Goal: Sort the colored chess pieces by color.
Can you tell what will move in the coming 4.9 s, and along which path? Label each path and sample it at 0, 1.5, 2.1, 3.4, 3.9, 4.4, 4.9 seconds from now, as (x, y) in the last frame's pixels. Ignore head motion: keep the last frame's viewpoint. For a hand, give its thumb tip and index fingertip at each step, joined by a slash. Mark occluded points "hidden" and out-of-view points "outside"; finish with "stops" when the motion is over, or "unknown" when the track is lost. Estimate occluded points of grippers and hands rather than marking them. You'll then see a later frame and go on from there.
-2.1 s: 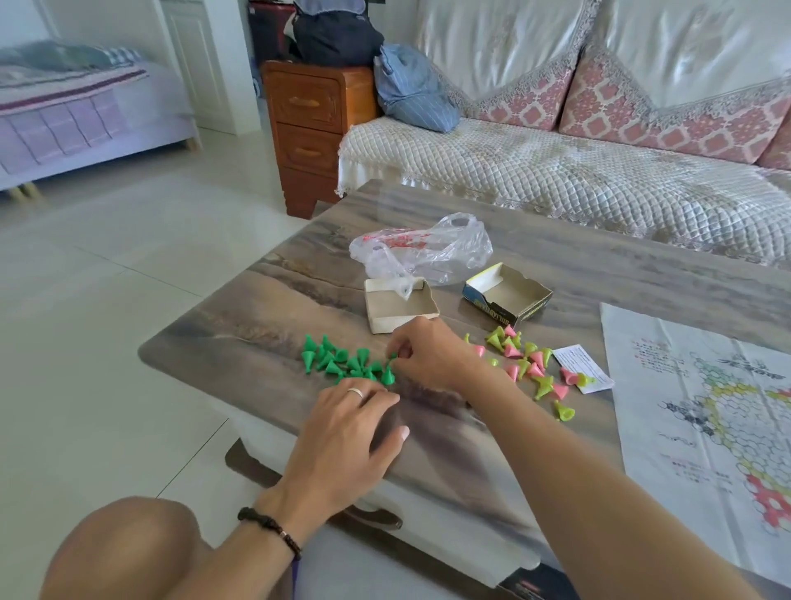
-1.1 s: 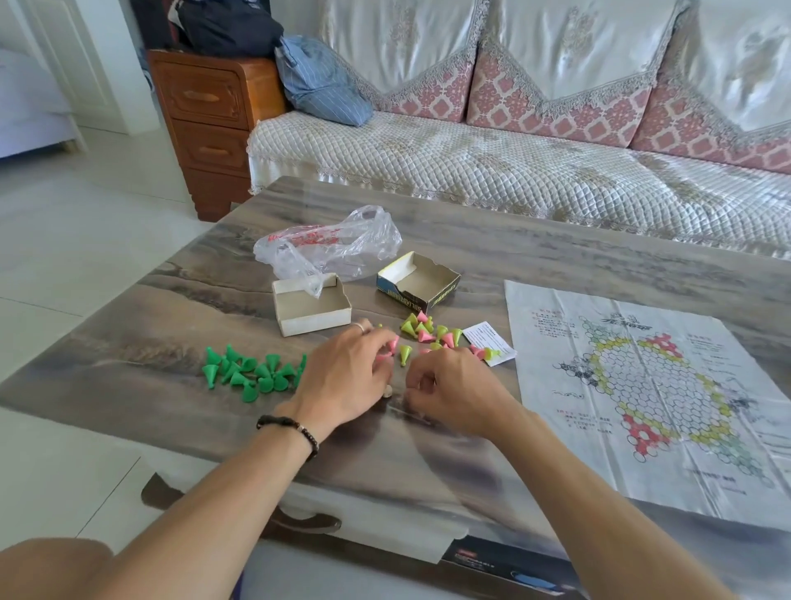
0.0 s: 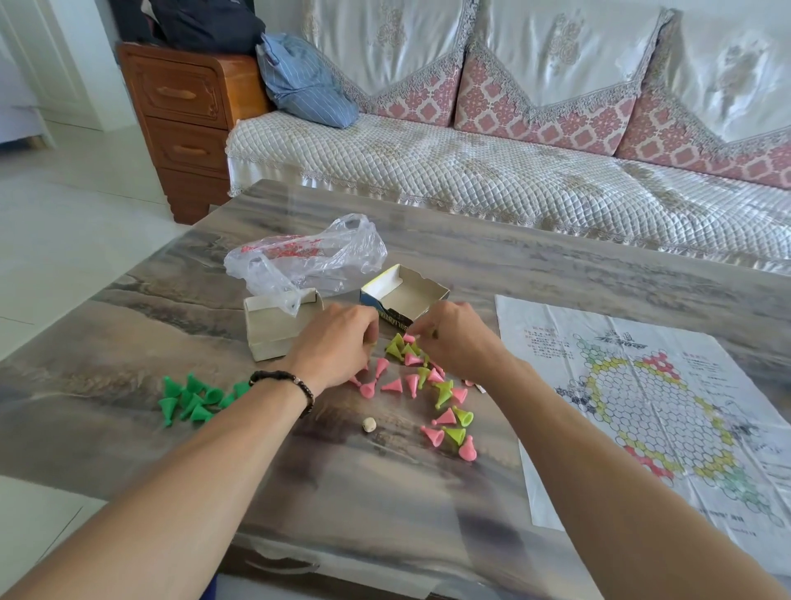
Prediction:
bunch of yellow-green cone pieces: (426, 377) (365, 451) (369, 453) (369, 448) (401, 462) (388, 466) (391, 466)
left hand: (360, 338)/(372, 341) (362, 457)/(369, 418) (372, 477)/(376, 419) (444, 369)/(457, 369) (396, 490)/(406, 461) (384, 498)/(389, 453) (396, 439)/(399, 415)
right hand: (431, 333)/(408, 332) (378, 449)/(360, 415) (389, 465)/(383, 408) (476, 395)/(471, 394) (427, 460)/(418, 449) (412, 473)/(397, 443) (457, 429)/(442, 412)

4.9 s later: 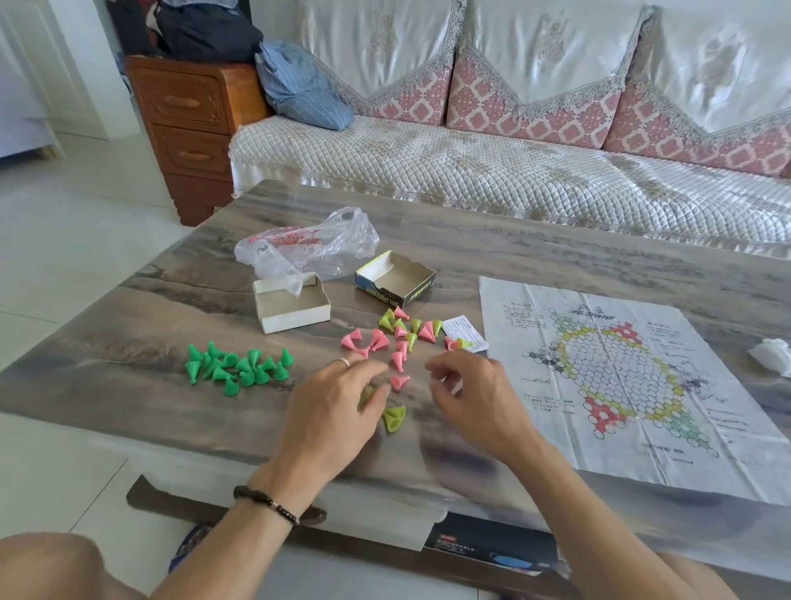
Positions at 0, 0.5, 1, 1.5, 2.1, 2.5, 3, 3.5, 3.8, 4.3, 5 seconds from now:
bunch of yellow-green cone pieces: (387, 412) (387, 412) (387, 412) (387, 412) (387, 412) (430, 412) (423, 412) (414, 420) (389, 419) stops
left hand: (385, 385)/(388, 367) (418, 333)/(414, 318) (419, 320)/(415, 323) (403, 311)/(413, 310) (419, 319)/(423, 313) (428, 399)/(436, 395) (423, 414)/(434, 387) (422, 420)/(426, 388) (388, 337)/(391, 323) (369, 319)/(370, 307) (363, 311)/(374, 287)
right hand: (438, 380)/(426, 367) (451, 345)/(450, 338) (452, 324)/(440, 329) (446, 323)/(439, 324) (453, 335)/(454, 338) (453, 419)/(453, 418) (437, 420)/(434, 384) (450, 392)/(442, 381) (442, 330)/(428, 323) (415, 315)/(408, 316) (398, 296)/(389, 292)

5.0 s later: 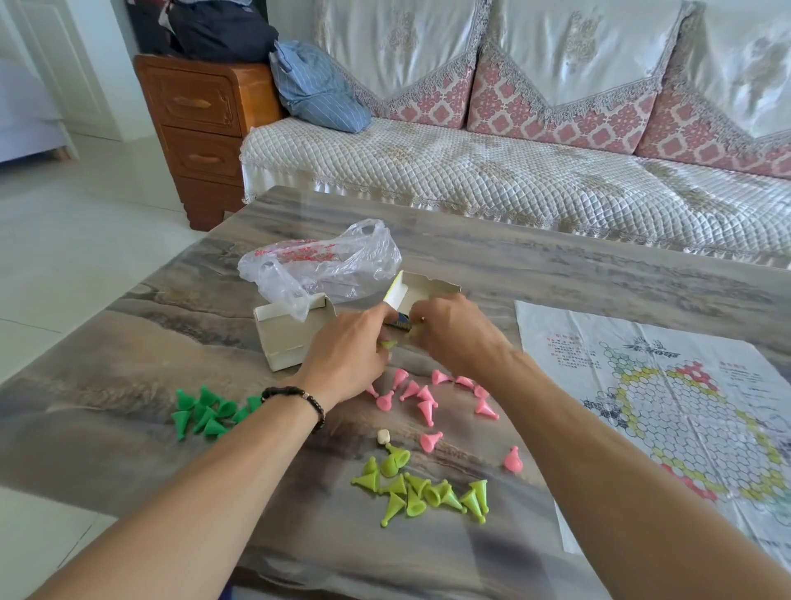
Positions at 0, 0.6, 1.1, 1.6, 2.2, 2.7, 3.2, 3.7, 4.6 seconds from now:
bunch of dark green cone pieces: (213, 412) (213, 412) (213, 412) (213, 412) (213, 412) (213, 412) (213, 412) (213, 412) (236, 393)
bunch of yellow-green cone pieces: (415, 487) (477, 492) (491, 500) (448, 503) stops
bunch of pink cone pieces: (429, 398) (429, 398) (429, 398) (438, 386) (426, 384) (429, 374) (428, 365) (426, 372) (426, 372)
left hand: (384, 347)/(398, 319) (508, 505)/(508, 484) (516, 516)/(513, 480) (441, 429)/(449, 415) (399, 424)/(377, 339) (412, 407)/(409, 327) (422, 390)/(424, 343) (234, 440)/(223, 354) (241, 386)/(220, 391)
right hand: (426, 330)/(415, 323) (522, 462)/(516, 453) (518, 481)/(504, 472) (470, 434)/(474, 420) (452, 415)/(470, 356) (429, 398)/(446, 336) (429, 393)/(439, 360) (286, 445)/(297, 389) (254, 380)/(273, 388)

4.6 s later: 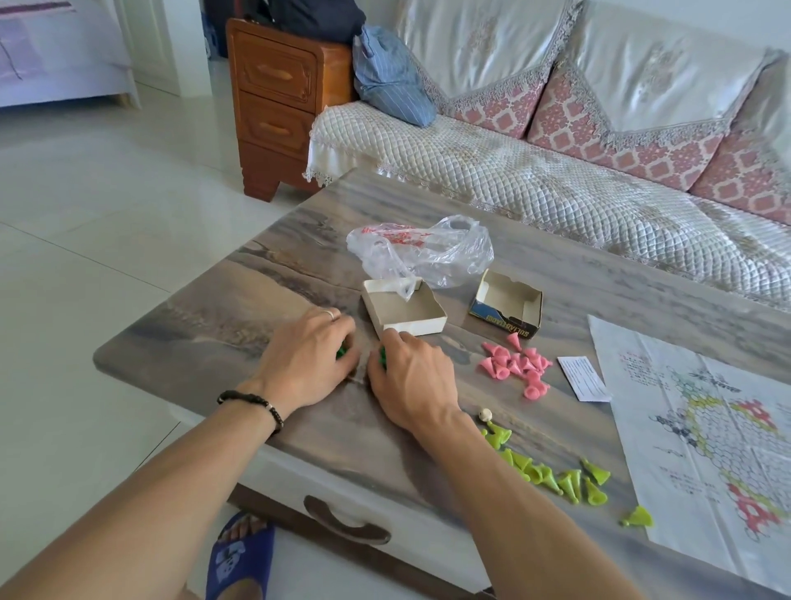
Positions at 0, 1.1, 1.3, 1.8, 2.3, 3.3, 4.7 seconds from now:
bunch of dark green cone pieces: (358, 354) (379, 318) (475, 334) (685, 377) outside outside outside
left hand: (356, 348)/(341, 350) (380, 275)/(368, 292) (475, 293)/(467, 307) (684, 346)/(680, 352) outside outside outside
right hand: (374, 345)/(389, 355) (473, 303)/(482, 329) (565, 325)/(570, 358) outside outside outside outside

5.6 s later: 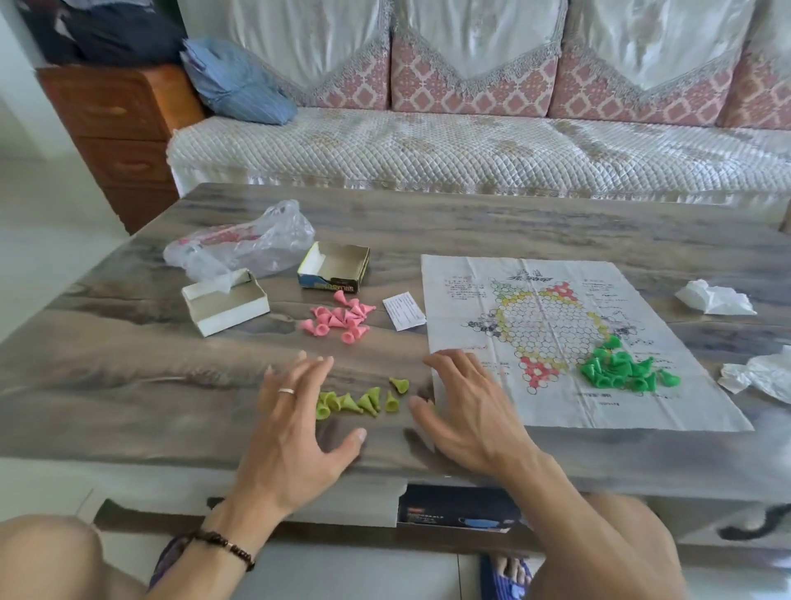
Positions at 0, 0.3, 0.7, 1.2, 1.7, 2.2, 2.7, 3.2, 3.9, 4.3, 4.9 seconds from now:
bunch of yellow-green cone pieces: (358, 401) (337, 403) (334, 391) (332, 382) (346, 382) (347, 368) (288, 358) (377, 343) (468, 310) (483, 326) (483, 330)
left hand: (364, 429)/(331, 361) (350, 413)/(326, 341) (349, 399)/(343, 375) (340, 381)/(327, 381) (332, 375)/(323, 376) (328, 358)/(303, 377) (288, 312)/(285, 346) (376, 300)/(375, 332) (451, 269)/(460, 304) (456, 266)/(479, 293) (500, 371)/(474, 292)
right hand: (412, 395)/(425, 360) (349, 409)/(349, 366) (351, 387)/(358, 379) (358, 367)/(373, 377) (338, 384)/(347, 364) (348, 376)/(367, 373) (346, 342)/(360, 331) (439, 292)/(439, 320) (484, 299)/(491, 323) (541, 276)/(500, 292) (549, 283)/(509, 289)

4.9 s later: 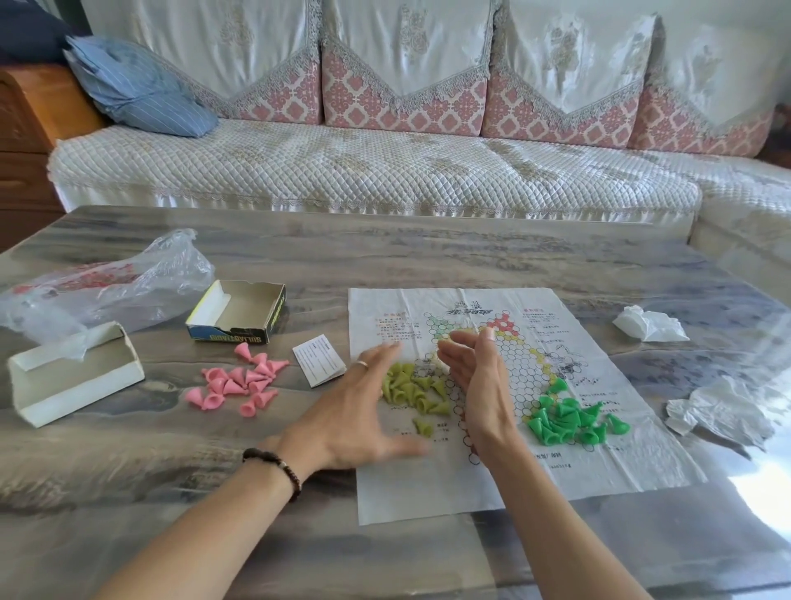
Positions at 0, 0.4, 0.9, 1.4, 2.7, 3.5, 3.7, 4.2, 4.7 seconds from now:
bunch of yellow-green cone pieces: (415, 390) (424, 380) (405, 381) (405, 375) (393, 379) (401, 375) stops
small cream die: hidden hidden (377, 389) hidden hidden (327, 380) stops
left hand: (437, 446)/(405, 339) (446, 396)/(433, 323) (379, 393)/(382, 357) (381, 377)/(391, 358) (357, 366)/(373, 354) (231, 431)/(195, 351) (231, 403)/(228, 330) (231, 386)/(236, 335) (228, 380)/(235, 365)
right hand: (488, 329)/(446, 332) (462, 319)/(425, 324) (439, 327)/(417, 325) (434, 330)/(412, 340) (366, 409)/(404, 328) (240, 432)/(256, 359) (224, 417)/(252, 347) (221, 399)/(242, 335) (225, 389)/(242, 358)

